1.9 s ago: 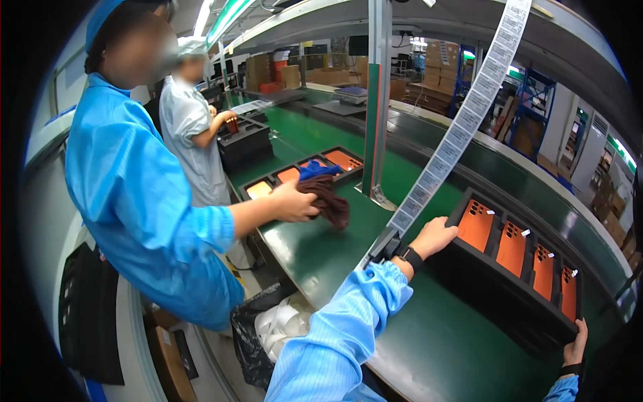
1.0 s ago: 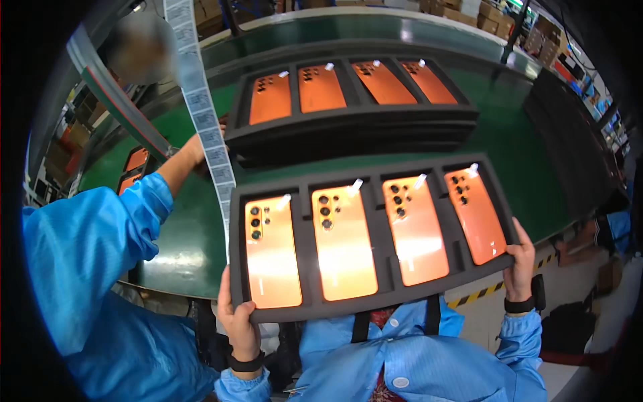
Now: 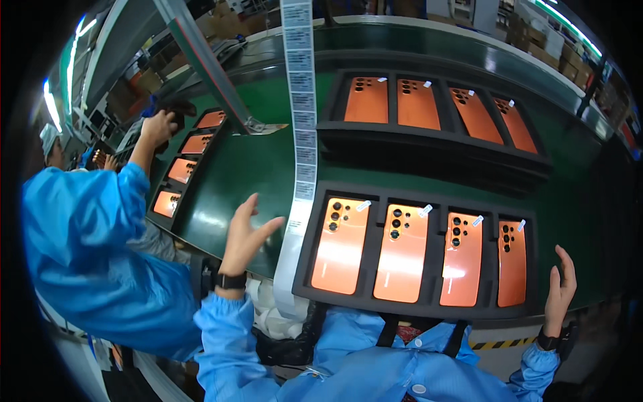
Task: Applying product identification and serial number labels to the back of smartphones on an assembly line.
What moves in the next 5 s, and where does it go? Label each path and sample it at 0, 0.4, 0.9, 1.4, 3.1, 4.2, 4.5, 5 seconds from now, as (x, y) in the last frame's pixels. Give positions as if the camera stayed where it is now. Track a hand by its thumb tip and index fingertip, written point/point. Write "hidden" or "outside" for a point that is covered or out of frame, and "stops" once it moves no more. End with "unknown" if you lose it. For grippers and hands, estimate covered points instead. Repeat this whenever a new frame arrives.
long white strip of labels: (304, 151) (300, 145) (270, 135) (307, 193) stops
left hand: (277, 223)/(254, 197) (299, 225)/(286, 211) (256, 269)/(264, 265) (269, 268)/(259, 246) (417, 338)/(437, 336) outside (285, 400)/(281, 399) (293, 366)/(290, 363)
right hand: (554, 269)/(556, 248) (494, 228)/(489, 209) (485, 94)/(462, 93) (515, 193)/(493, 181) (585, 282)/(573, 275) (586, 302)/(582, 288) (540, 344)/(532, 342) (479, 342)/(457, 332)

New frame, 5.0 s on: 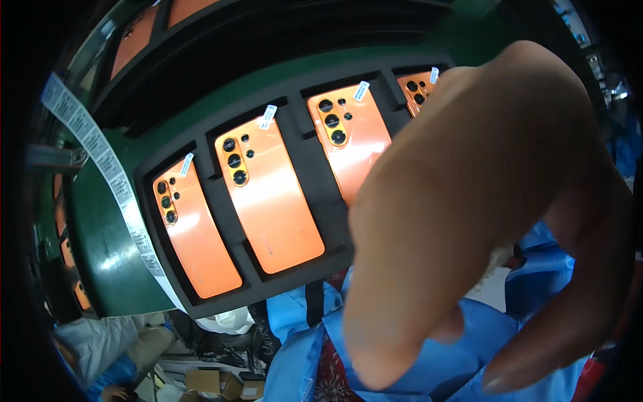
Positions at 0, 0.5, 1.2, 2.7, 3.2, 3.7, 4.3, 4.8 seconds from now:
long white strip of labels: (109, 173) (109, 173) (109, 173) (109, 173) (109, 173) (109, 173) (123, 150) (83, 247)
silver serial number label: hidden hidden hidden hidden hidden hidden (172, 293) (180, 323)
left hand: (272, 346)/(268, 343) (268, 324)/(263, 320) (456, 290)/(458, 279) (479, 257)/(477, 258) outside unknown
right hand: (425, 376)/(361, 348) outside/(202, 399) unknown

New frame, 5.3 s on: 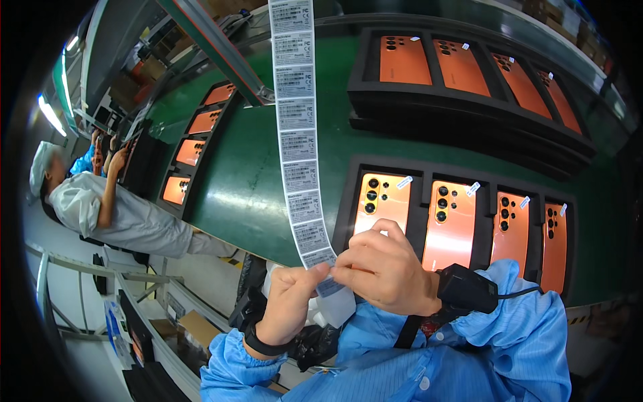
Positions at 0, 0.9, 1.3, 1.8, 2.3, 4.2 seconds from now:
long white strip of labels: (298, 146) (344, 98) stops
silver serial number label: (330, 284) (447, 192) (451, 176) (443, 176) (430, 188) (378, 244)
clear protective film with pull tab: (382, 209) (382, 209) (382, 209) (382, 227) (365, 258) (359, 293)
left hand: (319, 268)/(333, 281) (317, 208)/(308, 196) (395, 188)/(403, 179) (392, 183)/(404, 176) (354, 277)/(361, 264) (358, 360)/(347, 355)
right hand: (348, 280)/(338, 271) (456, 199)/(461, 186) (465, 183)/(466, 180) (452, 190)/(454, 185) (444, 190)/(442, 186) (379, 236)/(384, 232)

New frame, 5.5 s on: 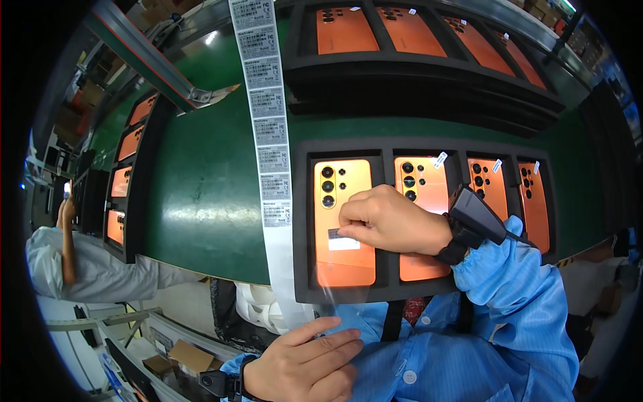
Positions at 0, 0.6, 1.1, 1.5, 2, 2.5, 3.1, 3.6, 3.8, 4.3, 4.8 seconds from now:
long white strip of labels: (271, 141) (271, 141) (271, 141) (235, 117) (230, 118) (226, 107) (225, 103) (267, 29) stops
silver serial number label: hidden hidden (275, 214) (265, 237) (265, 248) (277, 265) (278, 267) (467, 170) (472, 151) (466, 152) (466, 149)
clear protective film with pull tab: (338, 296) (347, 278) (349, 220) stops
clear protective film with pull tab: (422, 196) (422, 196) (422, 196) (422, 196) (422, 196) (422, 196) (422, 196) (422, 196) (422, 196) (457, 222) (448, 226)
left hand: (349, 373)/(340, 369) (329, 313)/(325, 320) (269, 163)/(216, 132) (248, 210)/(266, 219) (252, 234)/(268, 253) (261, 244)/(279, 268) (240, 225)/(261, 236) (403, 188)/(411, 166) (420, 170)/(424, 159) (426, 168)/(432, 156) (419, 177)/(426, 170)
right hand: (343, 231)/(348, 224) (328, 210)/(332, 171) (406, 142)/(405, 136) (290, 237)/(280, 209) (288, 252)/(276, 240) (296, 266)/(287, 256) (306, 283)/(291, 276) (484, 177)/(492, 165) (491, 157)/(497, 150) stops

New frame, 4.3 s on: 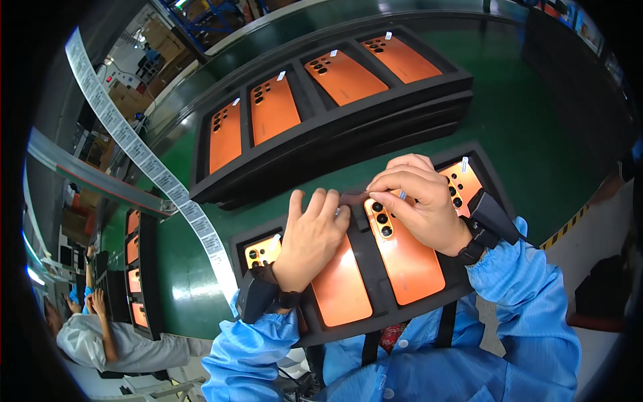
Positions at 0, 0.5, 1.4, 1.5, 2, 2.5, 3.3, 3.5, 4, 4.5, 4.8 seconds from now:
silver serial number label: (356, 198) (355, 195) (357, 198) (358, 200) (327, 279) (339, 283) (337, 283) (336, 283) (337, 283) (338, 280) (332, 283)
clear protective film with pull tab: (339, 276) (337, 279) (336, 278) (337, 280) (341, 327) (354, 334) (354, 334) (354, 334) (356, 332) (352, 332) (340, 312)
left hand: (335, 221)/(340, 206) (334, 230)/(340, 220) (322, 243)/(321, 239) (323, 261)/(321, 257) (365, 377)/(360, 370) (385, 392)/(381, 382) unknown
right hand: (377, 196)/(379, 189) (373, 194)/(376, 186) (376, 192)/(375, 188) (376, 193)/(375, 190) (337, 266)/(338, 261) (339, 274)/(345, 269) (339, 273)/(346, 267) (338, 273)/(345, 268) (340, 273)/(344, 266) (346, 286)/(339, 255) (331, 259)/(313, 226)

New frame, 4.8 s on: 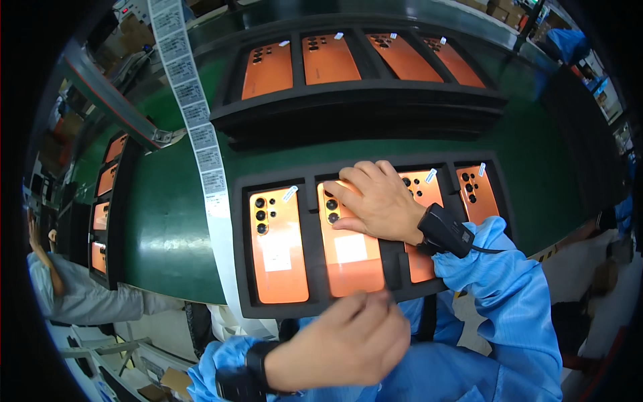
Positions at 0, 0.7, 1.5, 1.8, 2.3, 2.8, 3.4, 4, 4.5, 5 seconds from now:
long white strip of labels: (206, 151) (206, 151) (158, 148) (160, 146) (243, 120) stops
silver serial number label: hidden hidden (203, 254) (202, 269) (421, 184) (475, 162) (459, 164) (453, 167) (462, 153) (460, 155)
clear protective film with pull tab: (359, 279) (351, 222) stops
clear protective film with pull tab: (422, 201) (422, 201) (422, 201) (422, 201) (422, 201) (422, 201) (436, 230) (426, 219) (415, 236) (416, 237)
left hand: (387, 333)/(392, 319) (216, 168)/(177, 150) (192, 243)/(213, 247) (188, 252)/(206, 250) (189, 218)/(161, 180) (428, 189)/(427, 180) (424, 207)/(421, 198) (422, 258)/(429, 241) (426, 183)/(424, 176) (420, 192)/(417, 187)
right hand: (342, 226)/(334, 188) (405, 156)/(399, 146) (218, 257)/(208, 241) (228, 269)/(209, 262) (427, 203)/(433, 186) (484, 172)/(491, 165) (471, 166)/(473, 160) (462, 167)/(458, 166) (472, 153)/(468, 152) (469, 153)/(466, 152)

